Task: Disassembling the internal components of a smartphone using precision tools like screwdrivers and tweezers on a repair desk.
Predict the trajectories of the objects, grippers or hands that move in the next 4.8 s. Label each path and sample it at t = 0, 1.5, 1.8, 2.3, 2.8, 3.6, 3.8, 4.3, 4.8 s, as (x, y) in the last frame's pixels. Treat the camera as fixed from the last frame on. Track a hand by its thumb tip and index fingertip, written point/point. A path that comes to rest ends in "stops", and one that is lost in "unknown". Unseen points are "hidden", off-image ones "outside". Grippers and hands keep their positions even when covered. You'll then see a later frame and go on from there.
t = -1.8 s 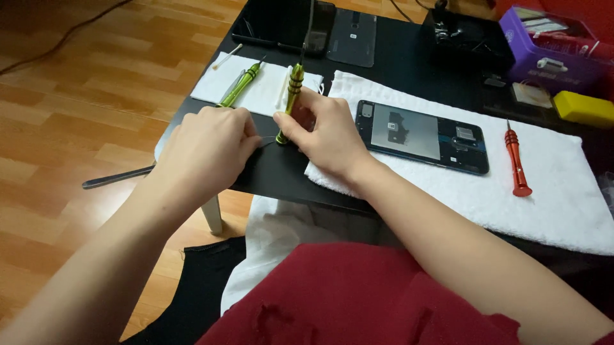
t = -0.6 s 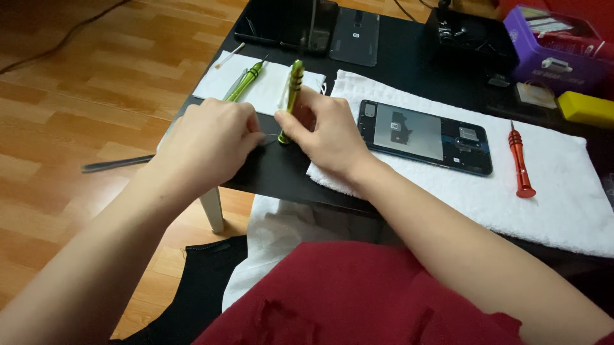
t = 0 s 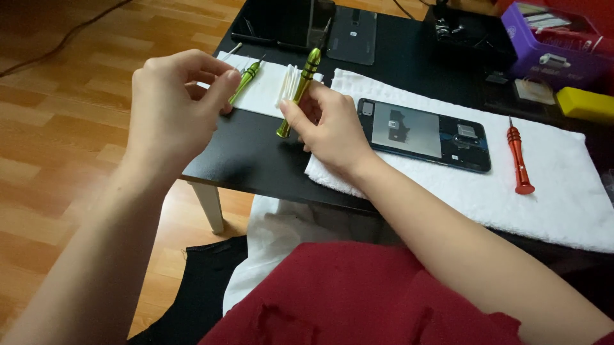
green precision screwdriver: (301, 88) (294, 91) (289, 95) (286, 96) (280, 96) (294, 90) (308, 80) stops
silver metal tweezers: hidden (130, 186) (133, 181) (130, 183) (131, 183) (123, 184) (259, 121) hidden hidden
left hand: (235, 74)/(237, 85) (252, 138)/(254, 132) (252, 139)/(254, 134) (254, 139)/(254, 136) (253, 139)/(254, 138) (254, 135)/(253, 135) (250, 129)/(250, 124) (240, 96)/(246, 98) (231, 89)/(244, 97)
right hand: (283, 104)/(289, 109) (278, 100)/(288, 111) (273, 104)/(287, 114) (273, 105)/(285, 118) (272, 111)/(284, 120) (280, 102)/(291, 113) (291, 91)/(299, 107) stops

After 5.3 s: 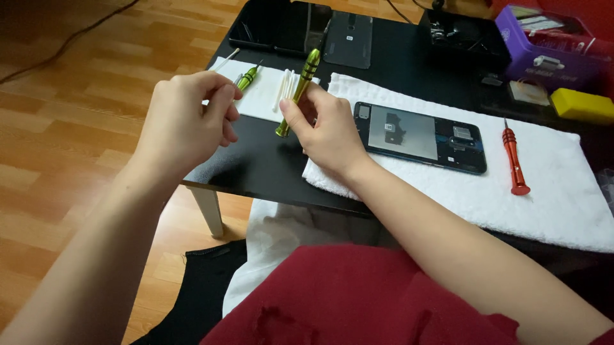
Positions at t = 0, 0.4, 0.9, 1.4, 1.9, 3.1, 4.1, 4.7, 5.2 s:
green precision screwdriver: (300, 89) (283, 90) (258, 91) (266, 98) stops
silver metal tweezers: hidden (191, 135) (199, 120) (207, 103) (261, 102) (256, 115) (259, 106) stops
red precision screwdriver: (513, 159) (513, 159) (513, 159) (513, 159) (513, 159) (513, 159) (519, 150) (570, 76) (549, 83)
left hand: (228, 92)/(241, 104) (213, 54)/(225, 72) (228, 53)/(236, 65) (226, 45)/(225, 48) (278, 47)/(272, 47) (282, 68)/(275, 63) (431, 122)/(430, 115) (433, 115)/(430, 117) (429, 118)/(429, 112)
right hand: (282, 98)/(291, 107) (265, 102)/(287, 130) (257, 99)/(269, 109) (275, 119)/(295, 134) (343, 143)/(358, 166) (417, 122)/(416, 140) (507, 132)/(498, 130) (532, 72)/(513, 71) (505, 84)/(493, 102)

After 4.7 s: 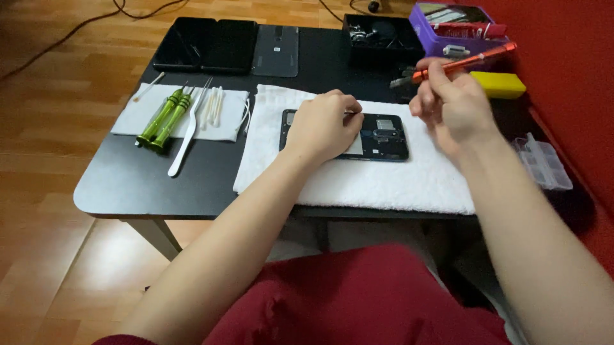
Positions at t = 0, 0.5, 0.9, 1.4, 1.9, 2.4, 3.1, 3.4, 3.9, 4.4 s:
red precision screwdriver: (459, 64) (445, 73) (438, 81) (438, 81) (446, 80) (415, 96) (430, 88) (431, 85) (404, 63) (408, 65)
right hand: (434, 63)/(419, 65) (415, 77)/(410, 94) (413, 78)/(411, 92) (409, 80)/(414, 92) (431, 75)/(421, 94) (388, 95)/(394, 112) (408, 82)/(399, 93) (404, 83)/(399, 94) (373, 76)/(393, 95) (379, 73)/(391, 95)

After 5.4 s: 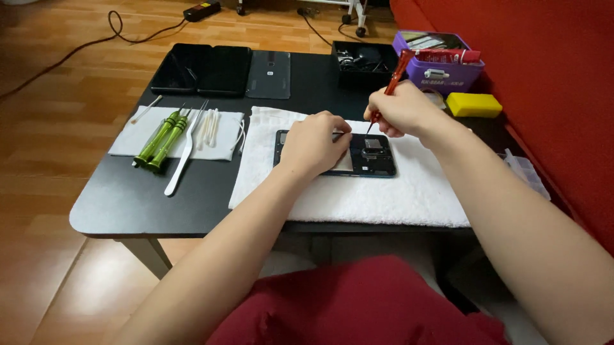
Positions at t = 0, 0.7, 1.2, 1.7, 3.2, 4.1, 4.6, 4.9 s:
red precision screwdriver: (391, 87) (391, 89) (389, 87) (388, 88) (379, 88) (389, 89) (382, 85) (383, 86)
right hand: (370, 108)/(369, 121) (377, 94)/(374, 109) (374, 99)/(378, 87) (379, 102)/(369, 107) (368, 102)/(370, 96) (378, 108)/(369, 107) (376, 108)/(375, 84) (376, 109)/(395, 82)

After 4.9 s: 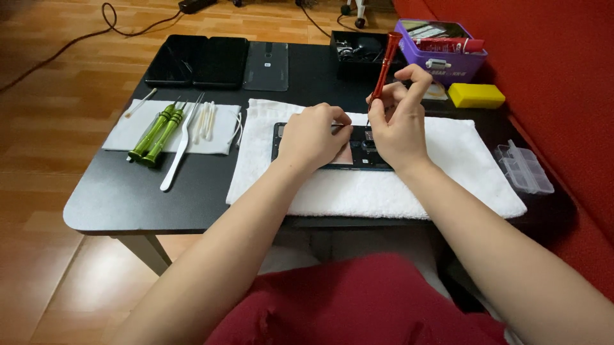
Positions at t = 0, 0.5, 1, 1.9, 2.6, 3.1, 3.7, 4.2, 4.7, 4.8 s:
right hand: (375, 101)/(394, 72) (373, 100)/(363, 90) (368, 97)/(368, 73) (381, 98)/(392, 67) (375, 97)/(364, 96) (373, 92)/(385, 66) (376, 93)/(380, 84) (382, 97)/(394, 71) (377, 96)/(369, 95) (365, 97)/(370, 97)

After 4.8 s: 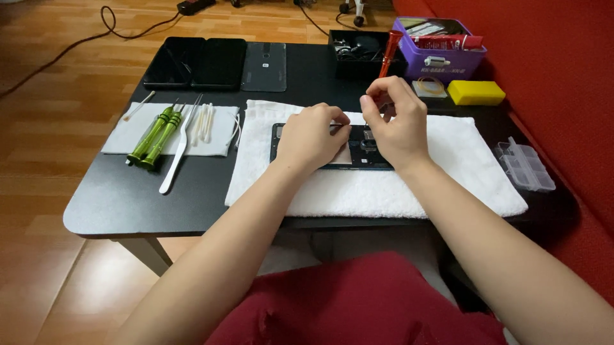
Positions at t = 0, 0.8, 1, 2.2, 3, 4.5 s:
red precision screwdriver: (383, 74) (394, 77) stops
right hand: (364, 95)/(369, 95) (373, 98)/(374, 89) (378, 96)/(375, 98) (372, 109)/(375, 109) (358, 107)/(370, 110) (372, 119)/(371, 118)

